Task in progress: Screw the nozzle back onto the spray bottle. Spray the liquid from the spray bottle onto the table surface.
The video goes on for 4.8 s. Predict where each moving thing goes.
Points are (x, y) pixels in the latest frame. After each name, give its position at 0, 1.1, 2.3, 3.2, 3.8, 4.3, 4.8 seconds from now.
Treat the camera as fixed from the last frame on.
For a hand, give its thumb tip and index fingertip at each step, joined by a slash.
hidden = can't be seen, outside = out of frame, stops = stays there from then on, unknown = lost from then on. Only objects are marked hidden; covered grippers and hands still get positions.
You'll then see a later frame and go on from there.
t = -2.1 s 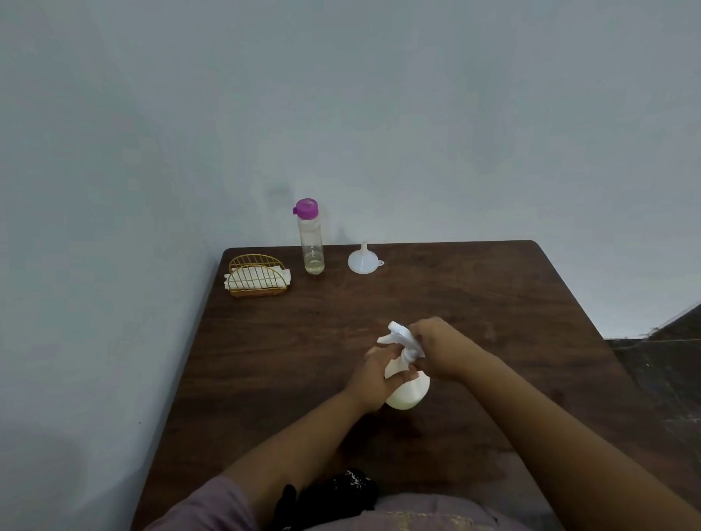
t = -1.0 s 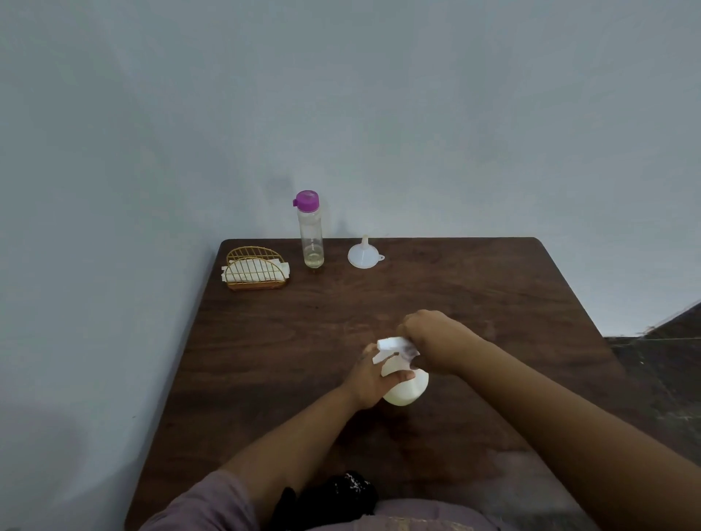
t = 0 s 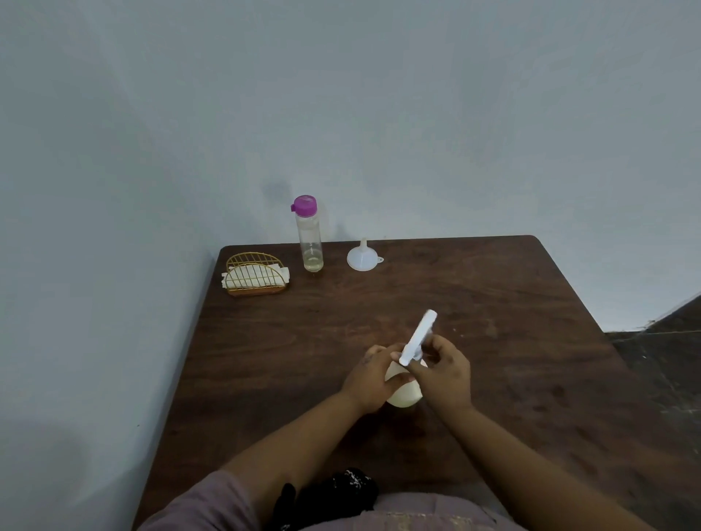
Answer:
translucent white spray bottle: (404, 388) (398, 385) (409, 388) (538, 527) outside outside outside
white trigger spray nozzle: (417, 337) (421, 339) (424, 348) (491, 424) (503, 467) (520, 461) (517, 440)
left hand: (417, 373)/(412, 347) (410, 371)/(410, 349) (433, 416)/(416, 353) outside/(519, 471) outside/(535, 519) outside/(556, 525) outside/(563, 512)
right hand: (398, 359)/(413, 350) (406, 356)/(407, 354) (390, 366)/(436, 337) (470, 454)/(472, 437) (481, 495)/(494, 491) (495, 486)/(510, 472) (491, 462)/(504, 441)

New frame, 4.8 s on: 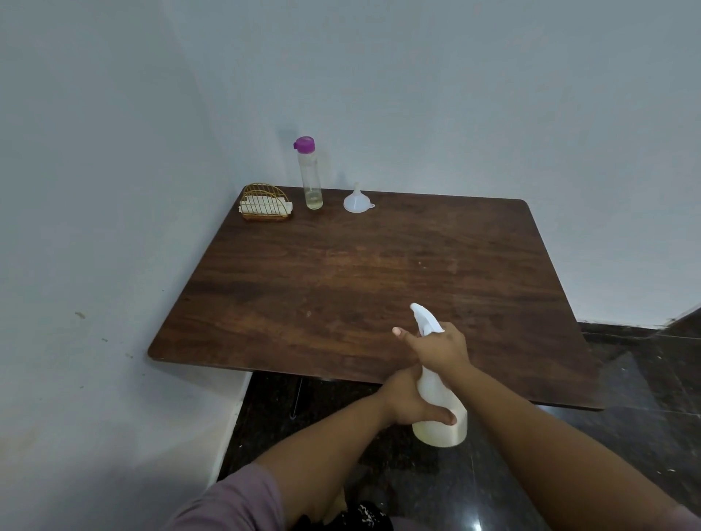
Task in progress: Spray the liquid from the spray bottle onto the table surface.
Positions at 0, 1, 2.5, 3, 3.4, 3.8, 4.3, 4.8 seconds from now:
translucent white spray bottle: (439, 402) (438, 371) (417, 350) (412, 347) (410, 348) (405, 353) stops
white trigger spray nozzle: (425, 320) (408, 301) (399, 284) (391, 282) (385, 284) (374, 291) (366, 289) (379, 287)
left hand: (465, 420)/(449, 373) (447, 362)/(443, 346) (432, 351)/(420, 328) (427, 349)/(414, 326) (424, 350)/(410, 327) (419, 355)/(405, 332) (412, 354)/(402, 329) (412, 358)/(407, 332)
right hand: (396, 326)/(421, 326) (377, 311)/(401, 304) (371, 295)/(392, 293) (363, 286)/(384, 278) (360, 296)/(382, 288) (349, 305)/(361, 284) (341, 300)/(351, 310) (354, 294)/(364, 282)

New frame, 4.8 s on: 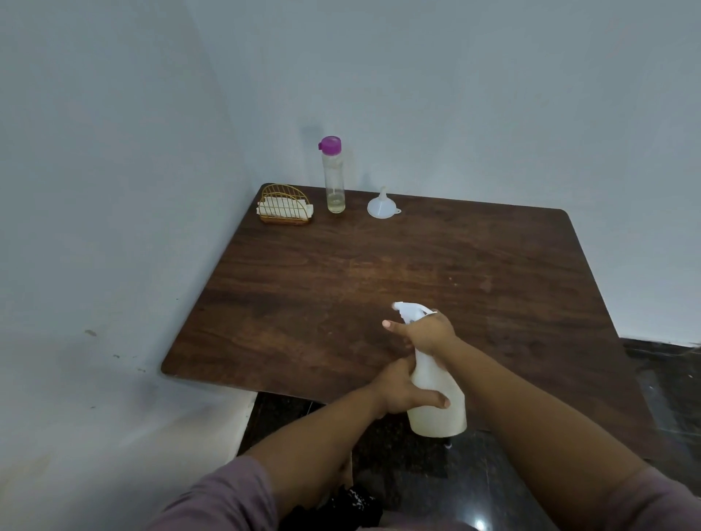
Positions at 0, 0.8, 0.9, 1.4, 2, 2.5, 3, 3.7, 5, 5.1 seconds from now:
translucent white spray bottle: (437, 390) (440, 387) (440, 385) (450, 387) (453, 387) (452, 387) (457, 382) (459, 371) (455, 352) (451, 354)
white trigger spray nozzle: (412, 312) (433, 307) (430, 308) (428, 311) (433, 310) (443, 309) (447, 306) (451, 298) (436, 286) (434, 287)
left hand: (452, 402)/(443, 366) (459, 400)/(449, 365) (458, 397)/(448, 364) (467, 396)/(455, 362) (469, 399)/(458, 367) (472, 401)/(461, 369) (476, 395)/(464, 364) (468, 380)/(464, 354) (469, 358)/(460, 337) (465, 361)/(458, 338)
right hand: (384, 320)/(394, 304) (399, 319)/(420, 322) (398, 317)/(419, 332) (397, 313)/(420, 318) (401, 320)/(419, 305) (411, 319)/(436, 317) (413, 315)/(437, 307) (421, 307)/(440, 306) (409, 295)/(415, 282) (412, 297)/(419, 296)

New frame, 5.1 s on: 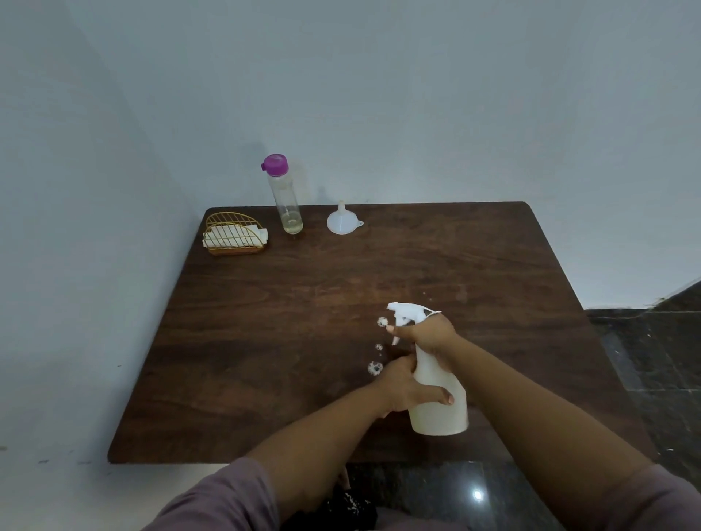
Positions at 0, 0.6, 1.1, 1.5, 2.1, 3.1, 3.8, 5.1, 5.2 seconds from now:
translucent white spray bottle: (437, 389) (438, 390) (436, 399) (434, 410) (447, 427) (438, 423) (417, 416) stops
white trigger spray nozzle: (410, 313) (413, 314) (411, 323) (418, 329) (424, 341) (417, 339) (425, 331) (405, 328) (401, 332)
left hand: (454, 399)/(442, 368) (454, 403)/(442, 370) (451, 407)/(444, 376) (453, 422)/(441, 385) (460, 434)/(449, 396) (457, 431)/(444, 396) (438, 397)/(411, 383) (435, 426)/(416, 397) (435, 427)/(415, 401)
right hand: (388, 329)/(395, 324) (387, 321)/(395, 315) (380, 326)/(393, 329) (386, 335)/(407, 344) (390, 340)/(414, 344) (387, 342)/(402, 344) (388, 325)/(392, 341) (373, 322)/(401, 332) (370, 327)/(395, 333)

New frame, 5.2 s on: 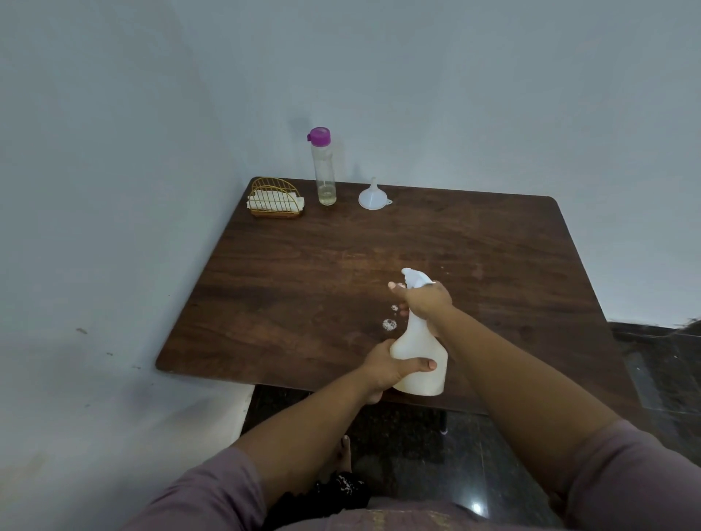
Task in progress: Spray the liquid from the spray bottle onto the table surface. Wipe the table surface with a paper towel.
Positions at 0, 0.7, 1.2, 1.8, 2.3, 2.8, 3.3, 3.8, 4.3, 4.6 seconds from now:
translucent white spray bottle: (419, 355) (425, 357) (429, 348) (421, 341) (397, 257) (423, 205) (430, 189) stops
white trigger spray nozzle: (416, 279) (433, 281) (430, 273) (428, 267) (409, 191) (435, 159) (440, 145) stops
left hand: (438, 365)/(423, 349) (441, 366)/(433, 351) (446, 354)/(437, 342) (434, 347)/(424, 332) (414, 271)/(389, 249) (432, 224)/(414, 193) (426, 189)/(426, 172) (332, 207)/(326, 198) (295, 253)/(258, 234) (295, 255)/(258, 235)
right hand: (389, 280)/(411, 292) (402, 282)/(420, 299) (405, 268)/(421, 289) (397, 266)/(418, 283) (379, 249)/(397, 242) (417, 190)/(437, 186) (426, 177)/(443, 173) (345, 202)/(347, 196) (291, 193)/(292, 191) (290, 197)/(295, 196)

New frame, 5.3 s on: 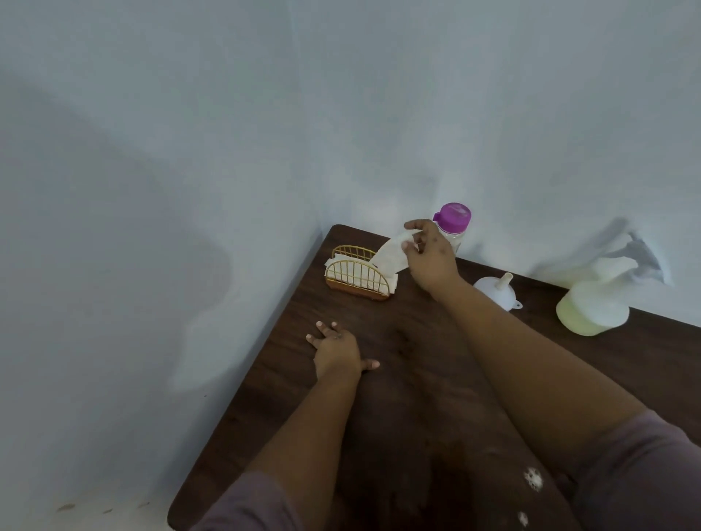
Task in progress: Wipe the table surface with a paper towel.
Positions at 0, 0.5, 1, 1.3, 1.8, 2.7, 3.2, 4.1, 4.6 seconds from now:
white paper towel: (394, 253) (570, 392) (607, 471) (542, 498) outside outside outside (605, 502) (512, 410)
left hand: (376, 364)/(330, 320) (430, 424)/(395, 370) outside/(413, 425) outside/(414, 428) outside/(389, 468) outside/(388, 507) outside/(386, 504) outside/(391, 447) (412, 487)/(395, 418)
right hand: (409, 242)/(408, 225) (602, 391)/(586, 379) (615, 506)/(620, 482) (524, 507)/(502, 462) outside outside outside (610, 517)/(600, 498) (517, 429)/(506, 405)

